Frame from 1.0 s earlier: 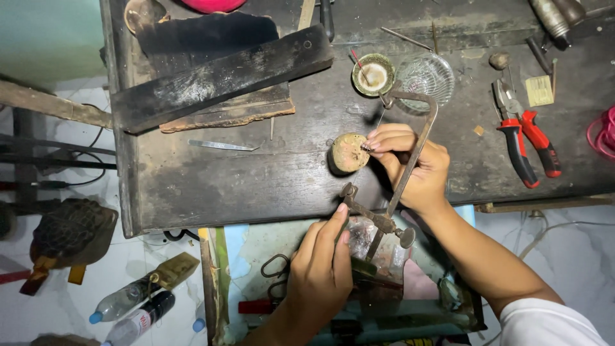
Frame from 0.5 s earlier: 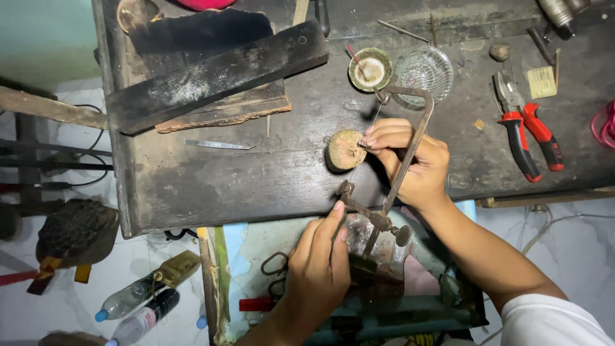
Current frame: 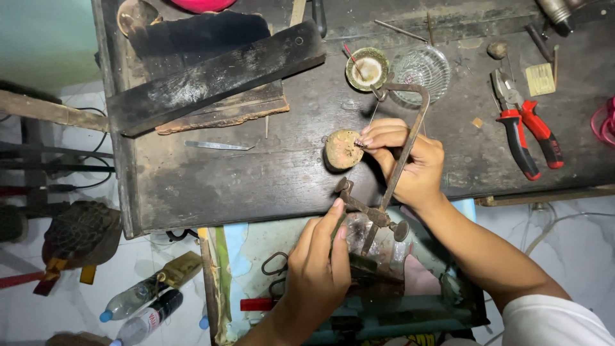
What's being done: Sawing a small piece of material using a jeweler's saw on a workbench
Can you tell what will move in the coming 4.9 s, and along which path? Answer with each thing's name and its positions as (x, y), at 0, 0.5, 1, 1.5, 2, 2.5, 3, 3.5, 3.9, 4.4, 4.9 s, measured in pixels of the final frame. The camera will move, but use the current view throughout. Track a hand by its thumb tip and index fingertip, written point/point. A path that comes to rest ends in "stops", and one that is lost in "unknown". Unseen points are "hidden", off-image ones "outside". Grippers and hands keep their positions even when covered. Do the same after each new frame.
metal jeweler's saw: (382, 192) (379, 188) (372, 193) (374, 206) (376, 213) (374, 210) (350, 197) (326, 184) (308, 184) (301, 188) (302, 182)
left hand: (340, 230)/(339, 203) (342, 223)/(340, 200) (343, 231)/(339, 224) (337, 238)/(337, 234) (332, 241)/(333, 242) (336, 241)/(337, 238) (326, 248)/(324, 222) (328, 236)/(338, 240) (326, 237)/(331, 214) (320, 246)/(324, 223) (323, 237)/(328, 215)

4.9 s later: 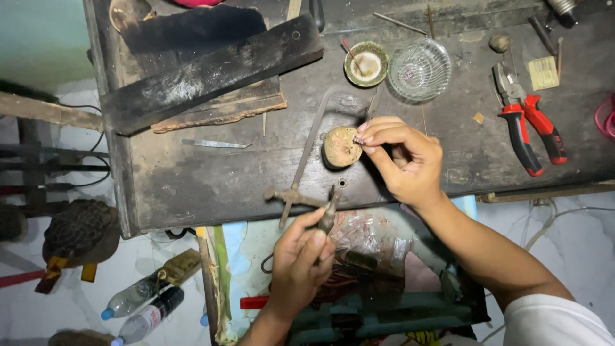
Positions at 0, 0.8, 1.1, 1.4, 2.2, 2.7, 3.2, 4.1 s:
metal jeweler's saw: (302, 179) (298, 180) (300, 177) (295, 178) (390, 191) (385, 197) (378, 213) (375, 218)
left hand: (323, 235)/(328, 213) (317, 238)/(325, 217) (316, 236)/(324, 218) (312, 236)/(320, 217) (338, 217)/(339, 197) (328, 230)/(335, 215) (321, 243)/(331, 223) (327, 243)/(329, 225)

